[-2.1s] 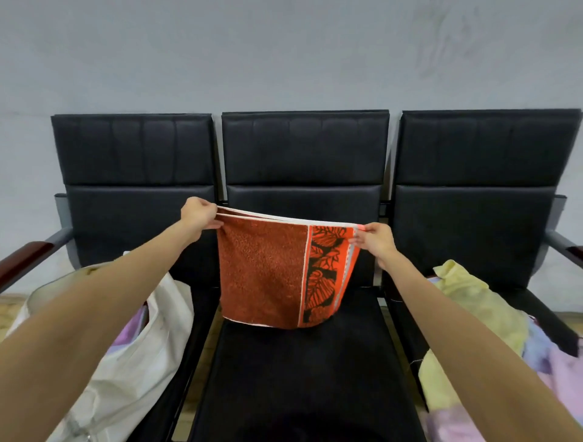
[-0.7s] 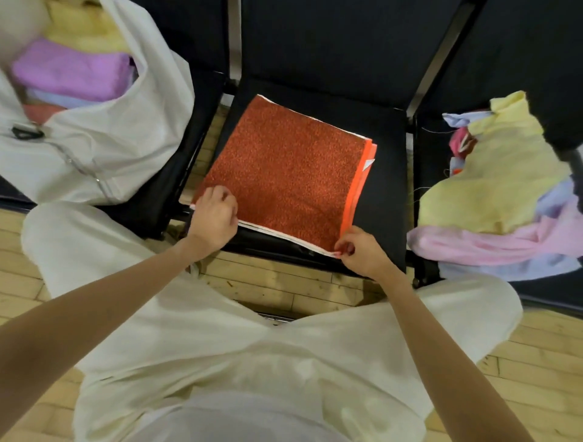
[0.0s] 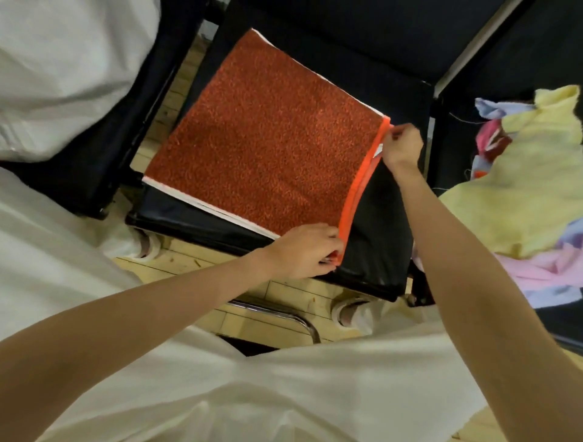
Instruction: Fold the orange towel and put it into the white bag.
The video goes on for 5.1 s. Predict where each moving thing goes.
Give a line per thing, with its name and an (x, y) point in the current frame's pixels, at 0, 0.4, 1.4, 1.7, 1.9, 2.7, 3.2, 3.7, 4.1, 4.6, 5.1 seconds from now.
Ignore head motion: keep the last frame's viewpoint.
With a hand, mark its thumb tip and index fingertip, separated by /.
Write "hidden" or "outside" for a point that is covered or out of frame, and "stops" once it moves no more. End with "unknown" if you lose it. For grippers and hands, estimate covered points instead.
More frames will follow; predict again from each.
orange towel with leaf pattern: (269, 146) (268, 142) (272, 145) (305, 161) (309, 163) (270, 154) (272, 144) (284, 152) (289, 160) (283, 188) (284, 180)
left hand: (333, 266)/(333, 255) (331, 261)/(331, 253) (331, 255)/(334, 251) (344, 270)/(344, 257) (330, 261)/(330, 244) (210, 188)/(201, 184) (210, 182)/(211, 170) (211, 194)/(222, 190) (224, 222)/(230, 211) (244, 170)/(251, 178) (250, 172)/(241, 167)
right hand: (391, 126)/(390, 134) (380, 120)/(383, 129) (389, 134)/(396, 137) (421, 133)/(430, 142) (419, 119)/(425, 130) (296, 64)/(296, 67) (277, 158)/(271, 152) (281, 249)/(266, 227) (282, 231)/(284, 231) (328, 213)/(329, 217) (323, 199)/(327, 205)

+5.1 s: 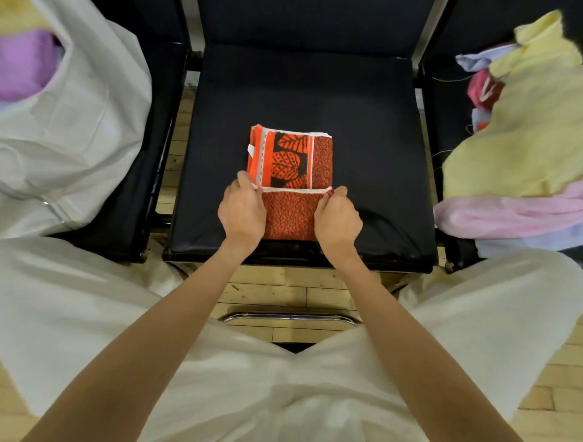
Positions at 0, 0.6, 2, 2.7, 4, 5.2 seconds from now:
orange towel with leaf pattern: (291, 185) (290, 185) (288, 191) (157, 179) outside outside
left hand: (258, 187)/(249, 184) (252, 236)/(264, 209) (262, 184)/(237, 185) (170, 151)/(152, 126) outside outside
right hand: (332, 192)/(337, 197) (322, 241)/(313, 204) (308, 189)/(321, 189) (201, 193)/(189, 143) outside outside

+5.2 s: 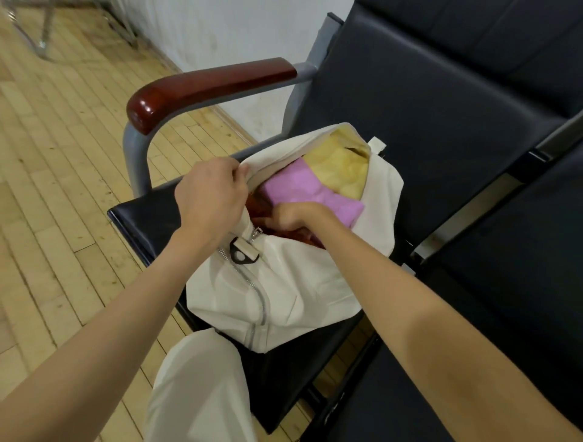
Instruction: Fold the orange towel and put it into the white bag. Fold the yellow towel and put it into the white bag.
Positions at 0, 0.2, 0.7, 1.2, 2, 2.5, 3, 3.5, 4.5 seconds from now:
left hand: (240, 158)/(237, 185) (244, 159)/(235, 175) (367, 248)/(347, 218) outside outside outside outside outside outside
right hand: (252, 218)/(272, 230) (286, 212)/(294, 226) (452, 305)/(451, 281) outside outside outside outside unknown

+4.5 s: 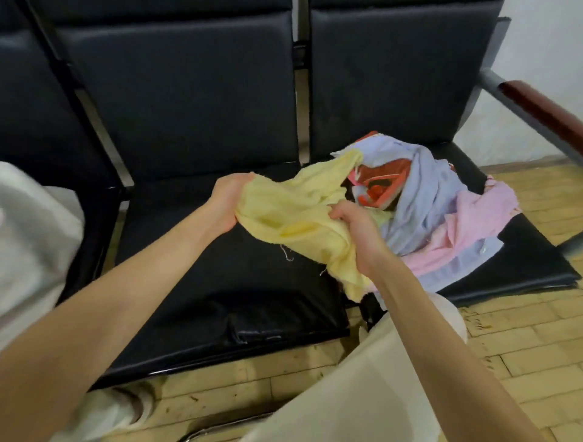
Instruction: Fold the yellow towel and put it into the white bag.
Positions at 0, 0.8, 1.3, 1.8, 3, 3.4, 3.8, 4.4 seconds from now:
yellow towel: (305, 217) (226, 272) (225, 279) (234, 275) (241, 283) (242, 275) (241, 276) (232, 282)
left hand: (256, 179)/(258, 180) (138, 303)/(140, 307) (147, 280)/(142, 280) (219, 240)/(216, 244) (252, 245)/(248, 247) (259, 230)/(261, 224) (261, 237)/(262, 232) (139, 304)/(142, 304)
right hand: (325, 215)/(311, 213) (251, 295)/(249, 280) (252, 294)/(253, 291) (251, 259)/(246, 258) (268, 275)/(263, 271) (267, 245)/(269, 242) (267, 241)/(269, 226) (270, 246)/(270, 242)

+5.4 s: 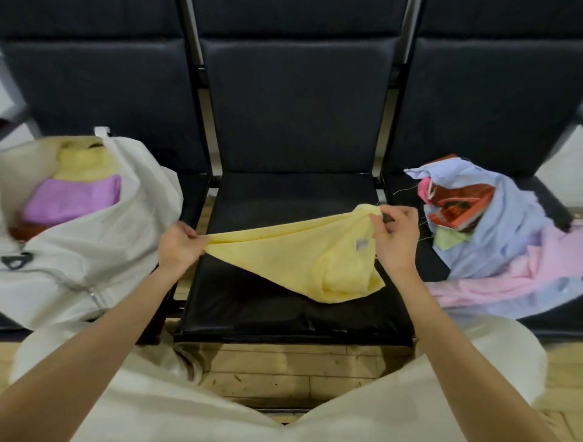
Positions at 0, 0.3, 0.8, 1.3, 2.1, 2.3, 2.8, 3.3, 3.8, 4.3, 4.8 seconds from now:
yellow towel: (310, 253) (287, 210) (255, 218) (242, 221) (288, 141) (300, 127) (274, 224) (274, 245) (268, 246) (268, 244) (282, 251)
left hand: (204, 236)/(197, 237) (164, 151)/(156, 149) (80, 86)/(69, 81) (58, 77)/(48, 71) (187, 54)/(199, 57) (189, 75)/(201, 79) (188, 258)/(196, 261) (226, 299)/(233, 286) (334, 307)/(335, 300) (332, 306)/(331, 303) (342, 315)/(338, 310)
right hand: (375, 213)/(376, 208) (414, 167)/(409, 168) (392, 156)/(380, 158) (363, 173)/(353, 174) (396, 105)/(390, 104) (400, 108)/(395, 106) (342, 248)/(342, 249) (339, 301)/(340, 294) (352, 303)/(346, 297) (342, 210)/(360, 209) (366, 214)/(365, 214)

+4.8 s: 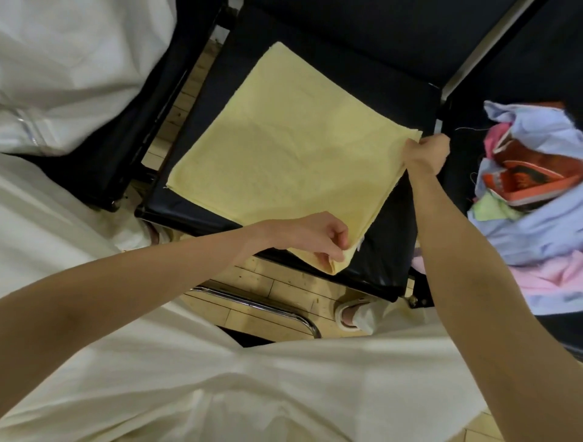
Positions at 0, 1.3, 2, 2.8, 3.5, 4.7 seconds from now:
yellow towel: (296, 155) (263, 144) (271, 147) (284, 171) (290, 157) (284, 177)
left hand: (342, 258)/(341, 253) (188, 192)/(182, 184) (194, 203)/(216, 195) (234, 199)/(236, 197) (255, 150)/(245, 139) (251, 150)/(256, 144)
right hand: (415, 146)/(416, 145) (280, 70)/(278, 63) (262, 240)/(263, 221) (318, 215)/(327, 228) (325, 182)/(330, 192) (323, 174)/(322, 185)

